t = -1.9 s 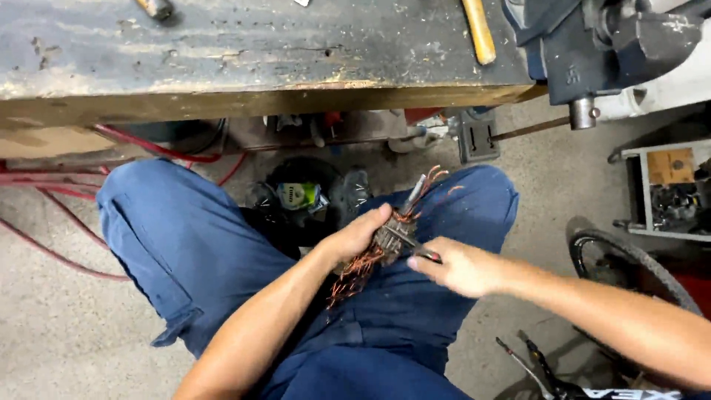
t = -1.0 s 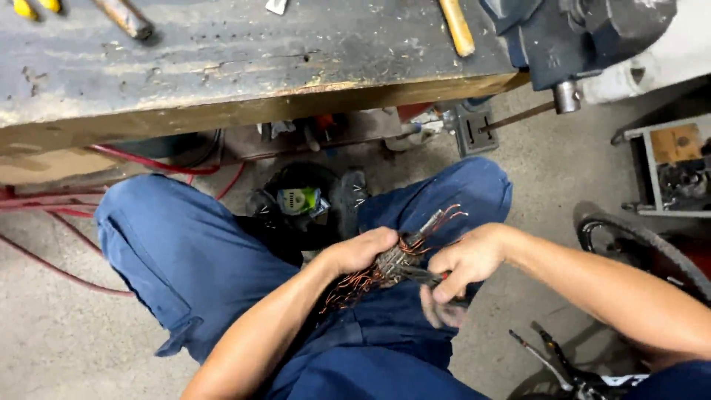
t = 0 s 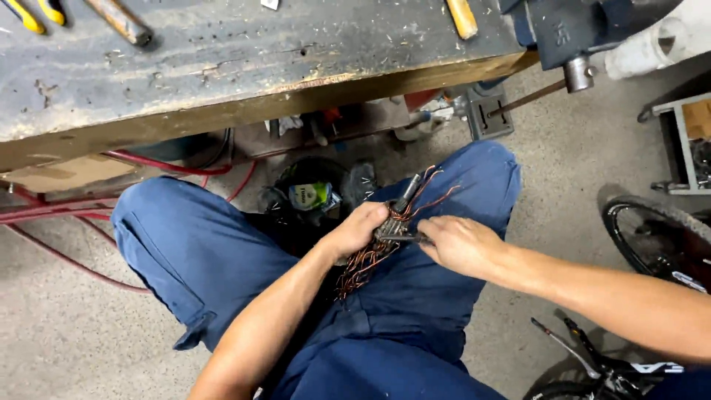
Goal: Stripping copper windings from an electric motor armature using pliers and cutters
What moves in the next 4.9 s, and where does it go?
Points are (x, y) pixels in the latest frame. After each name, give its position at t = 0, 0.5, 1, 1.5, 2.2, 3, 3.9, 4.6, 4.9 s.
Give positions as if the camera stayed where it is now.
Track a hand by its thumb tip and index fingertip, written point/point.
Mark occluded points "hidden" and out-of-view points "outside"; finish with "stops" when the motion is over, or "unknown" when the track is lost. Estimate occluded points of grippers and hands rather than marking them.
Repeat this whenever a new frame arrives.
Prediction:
motor armature with copper windings: (391, 228) (401, 255) (398, 233) (393, 230) (398, 231) (388, 220) (387, 217) (368, 206) (300, 172)
black-handled needle-nose pliers: (413, 238) (419, 265) (414, 244) (409, 240) (419, 254) (409, 236) (403, 235) (384, 244) (384, 216)
left hand: (389, 209)/(393, 224) (399, 229)/(395, 254) (399, 211)/(404, 231) (395, 209)/(400, 231) (392, 204)/(401, 250) (378, 191)/(400, 223) (385, 192)/(400, 206) (348, 181)/(391, 207) (259, 156)/(325, 169)
right hand: (424, 244)/(421, 231) (428, 289)/(424, 317) (412, 253)/(432, 264) (422, 247)/(422, 236) (424, 283)/(438, 300) (416, 250)/(422, 245) (398, 248)/(419, 262) (386, 252)/(395, 239) (384, 222)/(380, 218)

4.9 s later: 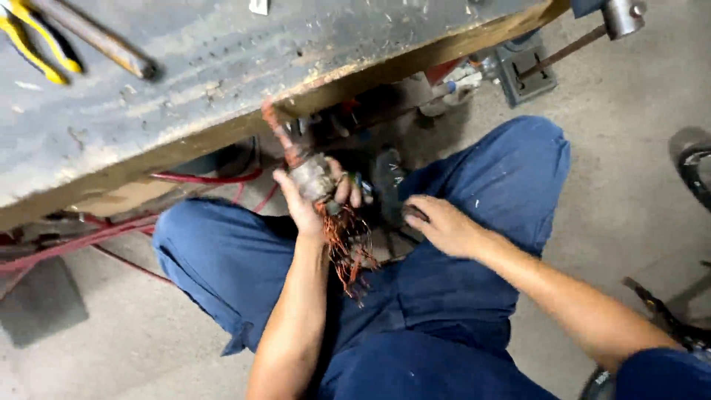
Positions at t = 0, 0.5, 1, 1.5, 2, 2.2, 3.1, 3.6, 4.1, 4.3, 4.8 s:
motor armature with copper windings: (314, 181) (321, 191) (312, 181) (314, 181) (327, 181) (341, 176) (331, 179) (342, 184) (350, 188) (348, 190) (363, 207)
black-handled needle-nose pliers: (409, 211) (407, 228) (407, 223) (411, 204) (403, 130) outside (405, 195) (394, 195) (385, 203) (408, 191) (423, 236)
left hand: (273, 172)/(340, 174) (301, 193)/(338, 184) (287, 177)/(329, 176) (298, 181)/(332, 175) (324, 187)/(348, 173) (351, 187)/(360, 174) (337, 185)/(355, 170) (345, 183)/(360, 170) (330, 178)/(371, 177) (347, 185)/(376, 171) (347, 201)/(381, 199)
right hand: (410, 218)/(406, 214) (390, 237)/(387, 230) (388, 227)/(381, 221) (398, 223)/(392, 226) (397, 153)/(397, 165) (365, 14)/(366, 29) (383, 218)/(384, 213) (368, 214)/(375, 203) (371, 218)/(375, 202) (397, 209)/(394, 202) (427, 265)/(393, 259)

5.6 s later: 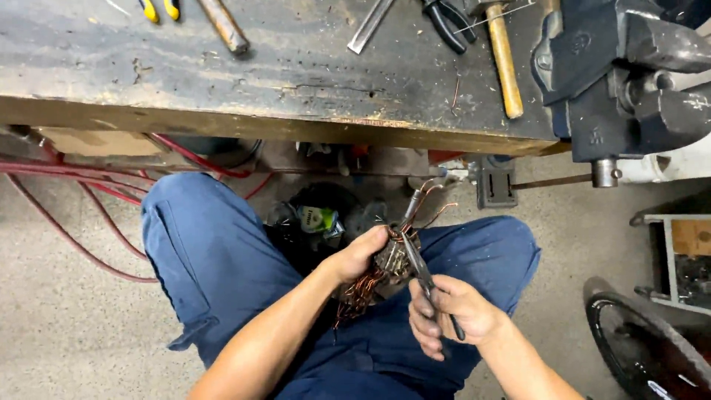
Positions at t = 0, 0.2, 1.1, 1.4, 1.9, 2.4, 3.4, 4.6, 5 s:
motor armature with copper windings: (392, 254) (396, 254) (395, 256) (407, 258) (410, 258) (399, 239) (358, 209) (352, 197) (386, 222)
black-handled needle-nose pliers: (424, 280) (420, 280) (415, 294) (434, 275) (437, 276) (416, 270) (437, 258) (403, 264) (429, 268)
left hand: (386, 231)/(402, 239) (391, 232)/(413, 243) (396, 237)/(414, 242) (415, 231)/(430, 233) (420, 233)/(435, 239) (395, 214)/(416, 227) (324, 190)/(378, 201) (327, 181)/(367, 189) (377, 217)/(399, 210)
right hand: (431, 293)/(431, 312) (421, 299)/(419, 314) (419, 321)/(436, 312) (427, 294)/(432, 304) (434, 291)/(431, 308) (430, 281)/(436, 272) (426, 265)/(420, 270) (399, 272)/(396, 249) (431, 286)/(395, 280)

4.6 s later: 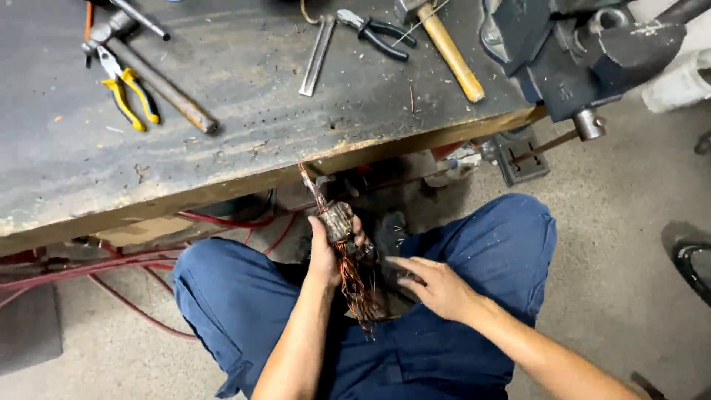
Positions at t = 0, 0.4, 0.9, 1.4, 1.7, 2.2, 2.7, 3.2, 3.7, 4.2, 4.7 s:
motor armature with copper windings: (337, 223) (365, 239) (364, 267) (368, 270) (366, 270) (372, 256) (381, 262) (398, 265) (391, 248) (415, 267) (400, 252)
black-handled needle-nose pliers: (400, 272) (412, 272) (402, 284) (397, 293) (391, 289) (401, 279) (408, 279) (417, 276) (423, 250) (428, 278) (413, 262)
left hand: (309, 216)/(349, 212) (349, 239)/(380, 224) (342, 262)/(388, 253) (349, 265)/(392, 255) (348, 265)/(390, 255) (367, 240)/(387, 239) (380, 247)/(395, 244) (393, 242)/(415, 235) (387, 229)/(408, 231) (415, 245)/(429, 250) (399, 232)/(412, 240)
right hand: (397, 281)/(390, 260) (414, 289)/(387, 291) (411, 297)/(394, 321) (409, 302)/(403, 324) (403, 298)/(403, 318) (397, 295)/(410, 305) (415, 301)/(435, 288) (423, 301)/(427, 306) (431, 265)/(443, 255) (434, 295)/(423, 301) (420, 276)/(430, 271)

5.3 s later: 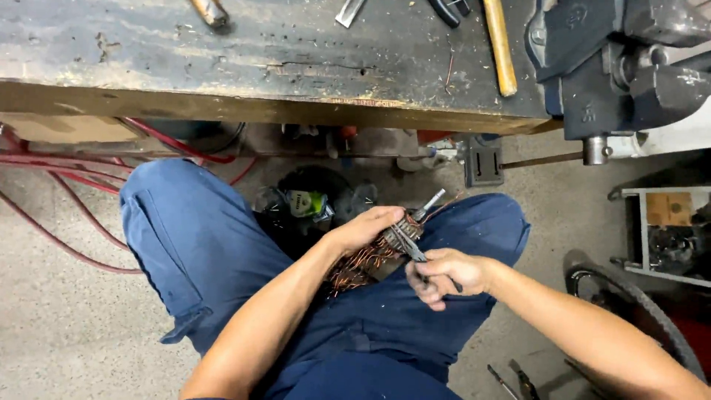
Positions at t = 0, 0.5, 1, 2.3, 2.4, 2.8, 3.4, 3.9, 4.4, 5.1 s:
motor armature with copper windings: (400, 236) (395, 236) (399, 236) (399, 236) (398, 230) (393, 225) (333, 169) (355, 187) (354, 180) (379, 211)
black-handled needle-nose pliers: (417, 254) (412, 254) (416, 259) (407, 260) (404, 251) (405, 257) (411, 212) (379, 245) (400, 237) (417, 241)
left hand: (408, 212)/(417, 219) (402, 219)/(412, 225) (409, 215)/(418, 219) (409, 214)/(417, 219) (407, 212)/(417, 215) (403, 207)/(413, 214) (305, 146)/(356, 160) (357, 185)/(371, 178) (361, 178)/(368, 172) (369, 193)/(401, 189)
right hand: (414, 265)/(421, 281) (422, 268)/(428, 269) (415, 274)/(401, 276) (407, 271)/(392, 281) (403, 263)/(410, 280) (413, 271)/(411, 257) (403, 216)/(396, 216) (367, 245)/(373, 248) (388, 246)/(388, 226) (418, 249)/(389, 257)

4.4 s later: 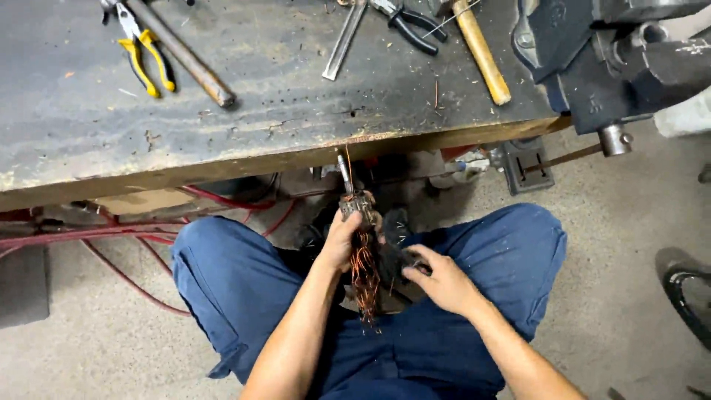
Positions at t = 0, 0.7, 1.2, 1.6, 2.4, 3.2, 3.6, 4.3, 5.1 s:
motor armature with copper windings: (358, 213) (375, 241) (385, 247) (396, 256) (415, 256) (419, 259) (416, 255) (422, 265) (423, 256)
black-handled needle-nose pliers: (413, 261) (418, 264) (411, 256) (412, 276) (438, 267) (447, 276) (438, 267) (441, 279) (436, 267)
left hand: (362, 211)/(373, 203) (361, 225)/(395, 217) (378, 224)/(401, 215) (391, 231)/(409, 228) (414, 229)/(432, 227) (422, 236)/(439, 251) (416, 230)/(430, 251) (423, 238)/(436, 257) (422, 230)/(434, 235)
right hand: (402, 271)/(400, 251) (420, 272)/(395, 282) (410, 268)/(413, 292) (421, 293)/(429, 288) (432, 288)/(433, 295) (458, 314)/(467, 302) (425, 280)/(445, 290) (436, 305)/(457, 317) (434, 274)/(445, 280)

